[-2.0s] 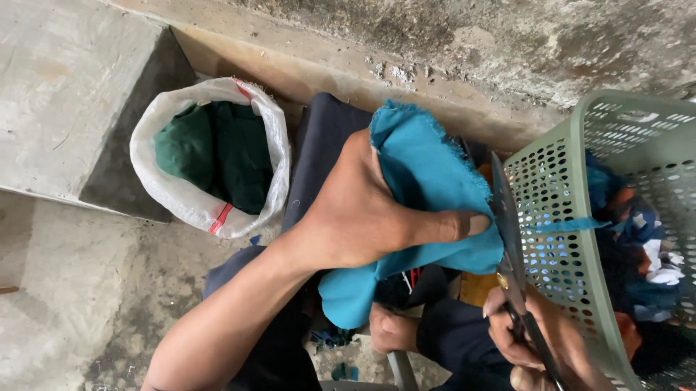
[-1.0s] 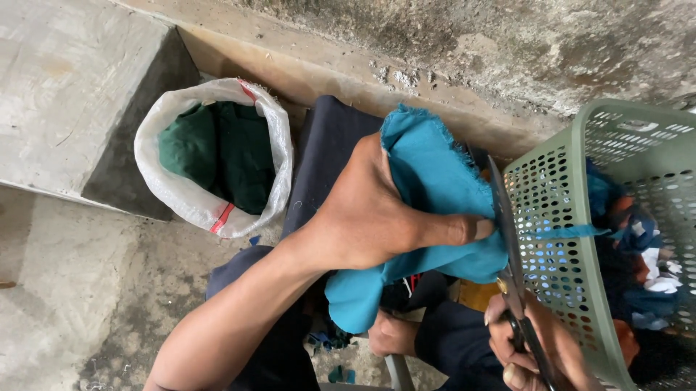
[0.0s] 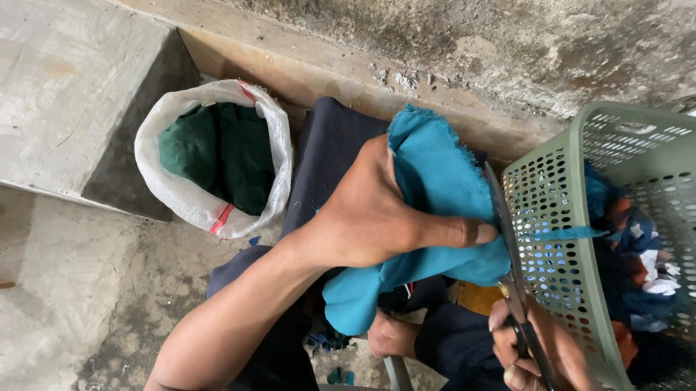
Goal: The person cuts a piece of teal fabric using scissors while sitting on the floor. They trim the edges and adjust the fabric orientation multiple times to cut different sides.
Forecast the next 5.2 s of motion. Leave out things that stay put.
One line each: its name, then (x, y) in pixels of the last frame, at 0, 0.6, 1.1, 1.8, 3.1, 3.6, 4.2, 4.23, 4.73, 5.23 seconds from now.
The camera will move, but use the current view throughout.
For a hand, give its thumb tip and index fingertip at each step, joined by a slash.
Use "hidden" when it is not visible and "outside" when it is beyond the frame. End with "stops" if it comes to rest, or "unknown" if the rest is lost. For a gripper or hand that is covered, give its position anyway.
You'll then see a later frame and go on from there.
teal fabric piece: (439, 201) (441, 202) (443, 202) (446, 204) (451, 209) (450, 209) (448, 208) (448, 208) (438, 236) (438, 245)
left hand: (487, 236)/(480, 202) (487, 240)/(483, 201) (487, 240)/(482, 203) (493, 241)/(488, 205) (499, 248)/(496, 213) (497, 248)/(496, 213) (498, 248)/(499, 211) (498, 249)/(498, 212) (478, 211)/(462, 222) (480, 223)/(438, 239)
right hand: (522, 289)/(511, 308) (516, 299)/(509, 314) (517, 299)/(515, 304) (516, 294)/(508, 303) (548, 292)/(509, 302) (535, 287)/(515, 288) (536, 281)/(515, 281) (534, 282)/(514, 279) (528, 295)/(508, 295) (514, 302)/(508, 316)

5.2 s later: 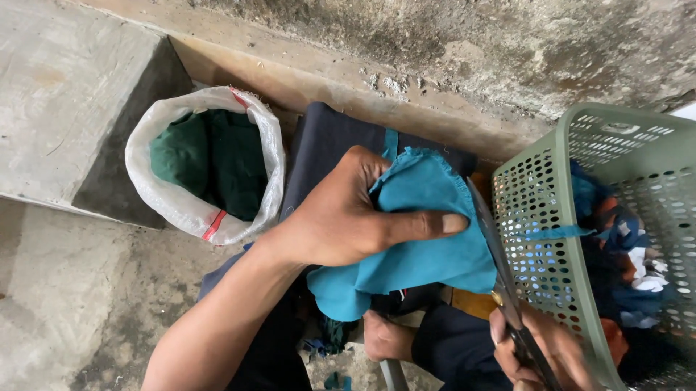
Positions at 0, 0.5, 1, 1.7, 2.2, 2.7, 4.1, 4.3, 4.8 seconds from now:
teal fabric piece: (419, 245) (419, 252) (421, 252) (417, 248) (415, 250) (415, 250) (402, 243) (402, 243) (407, 250)
left hand: (458, 224)/(419, 240) (458, 233)/(435, 243) (460, 232)/(422, 240) (458, 230)/(424, 239) (457, 230)/(429, 240) (456, 232)/(446, 236) (437, 218)/(450, 213) (439, 217)/(449, 212) (452, 225)/(446, 233)
right hand: (508, 301)/(502, 316) (485, 287)/(480, 305) (546, 326)/(507, 313) (518, 301)/(504, 307) (568, 310)/(499, 311) (527, 314)/(504, 313) (518, 303)/(517, 320) (522, 305)/(517, 325) (514, 302)/(515, 317)

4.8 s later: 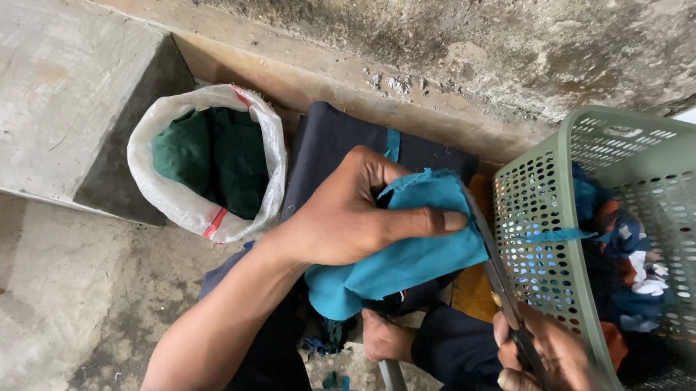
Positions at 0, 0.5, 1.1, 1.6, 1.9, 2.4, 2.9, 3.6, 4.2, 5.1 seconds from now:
teal fabric piece: (411, 250) (411, 249) (407, 248) (407, 247) (407, 246) (410, 255) (412, 250) (409, 251) (400, 245) (394, 241)
left hand: (457, 225)/(451, 233) (458, 223)/(445, 234) (456, 221)/(436, 234) (455, 219)/(436, 234) (455, 218)/(431, 236) (458, 217)/(446, 240) (425, 190)/(453, 206) (449, 204)/(375, 225) (434, 197)/(369, 216) (435, 186)/(368, 224)
right hand: (515, 303)/(516, 318) (527, 307)/(503, 309) (497, 360)/(487, 308) (489, 357)/(490, 335) (490, 359)/(489, 322) (517, 299)/(510, 310) (521, 297)/(504, 310) (527, 302)/(504, 299) (486, 357)/(488, 343) (528, 316)/(500, 299)

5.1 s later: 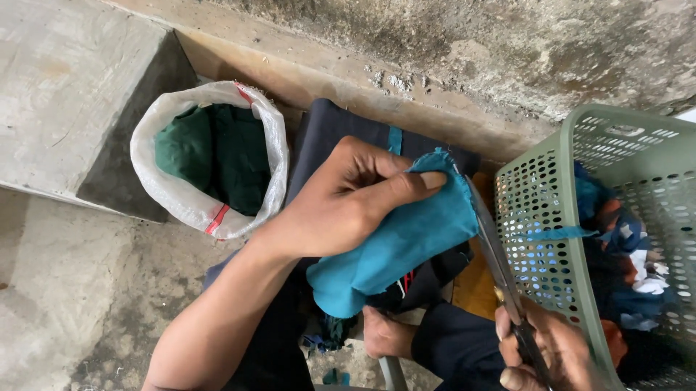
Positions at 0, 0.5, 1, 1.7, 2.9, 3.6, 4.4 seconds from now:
teal fabric piece: (400, 234) (410, 239) (416, 242) (419, 248) (356, 245) (370, 238) (403, 245)
large black-handled scissors: (506, 285) (507, 282) (506, 278) (502, 279) (480, 210) (478, 220) (478, 220)
left hand: (442, 179)/(374, 216) (453, 203)/(393, 230) (460, 200)/(391, 227) (465, 213)/(397, 231) (409, 189)/(399, 198) (415, 184)/(416, 171) (444, 177)/(401, 216)
right hand: (529, 312)/(501, 296) (523, 331)/(502, 294) (512, 322)/(497, 294) (529, 310)/(508, 306) (454, 234)/(468, 244) (412, 252)/(424, 254) (477, 283)/(481, 293)

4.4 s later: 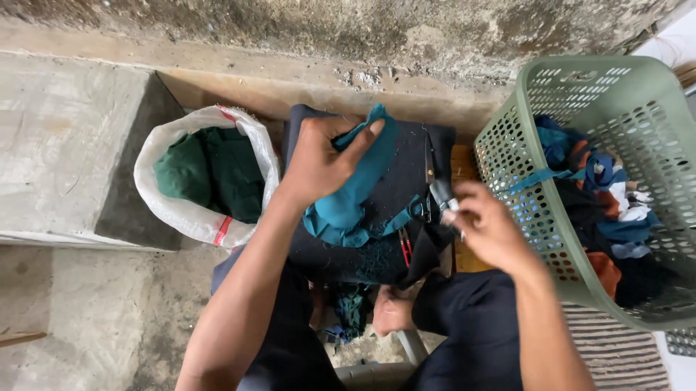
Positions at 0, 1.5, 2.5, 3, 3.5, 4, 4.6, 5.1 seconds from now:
teal fabric piece: (357, 185) (396, 116) (398, 82) (389, 94) (399, 94) (405, 104) (412, 107) (409, 109)
small metal thread snips: (443, 199) (474, 81) (586, 129) (546, 154) (524, 136) (530, 135) (552, 161) (523, 150)
left hand: (376, 123)/(350, 161) (382, 123)/(428, 116) (473, 84)/(466, 78) (450, 100)/(448, 83) (451, 104)/(445, 84) (464, 113)/(465, 100) (468, 112)/(461, 110) (465, 134)/(463, 124)
right hand: (444, 221)/(450, 229) (420, 84)/(428, 94) (485, 116)/(506, 88) (478, 126)/(492, 118) (544, 124)/(485, 107) (547, 138)/(503, 129) (492, 136)/(490, 148) (539, 144)/(494, 127)

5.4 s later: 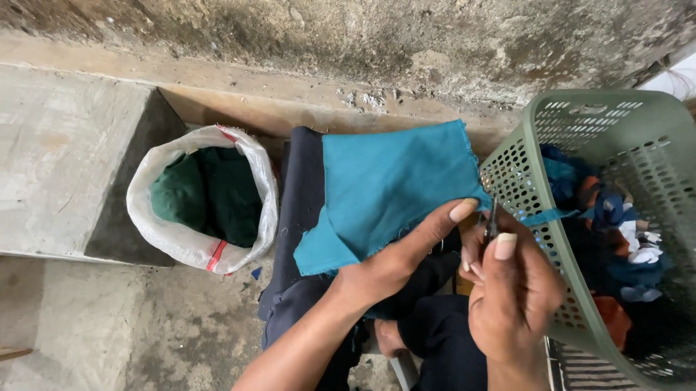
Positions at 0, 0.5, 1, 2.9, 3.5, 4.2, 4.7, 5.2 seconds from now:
teal fabric piece: (389, 190) (391, 192) (398, 192) (398, 194) (400, 195) (402, 200) (402, 202) (391, 198)
small metal thread snips: (489, 228) (486, 229) (492, 227) (484, 243) (487, 243) (488, 246) (488, 247) (487, 236)
left hand: (460, 221)/(467, 239) (464, 217)/(469, 219) (419, 212)/(471, 218) (475, 232)/(486, 221) (436, 224)/(476, 214) (421, 216)/(475, 216) (468, 233)/(482, 228) (409, 218)/(467, 216)
right hand: (504, 238)/(468, 238) (494, 232)/(473, 273) (500, 232)/(471, 263) (497, 233)/(484, 275) (498, 230)/(490, 276) (502, 231)/(485, 276) (502, 233)/(479, 268) (497, 235)/(472, 259)

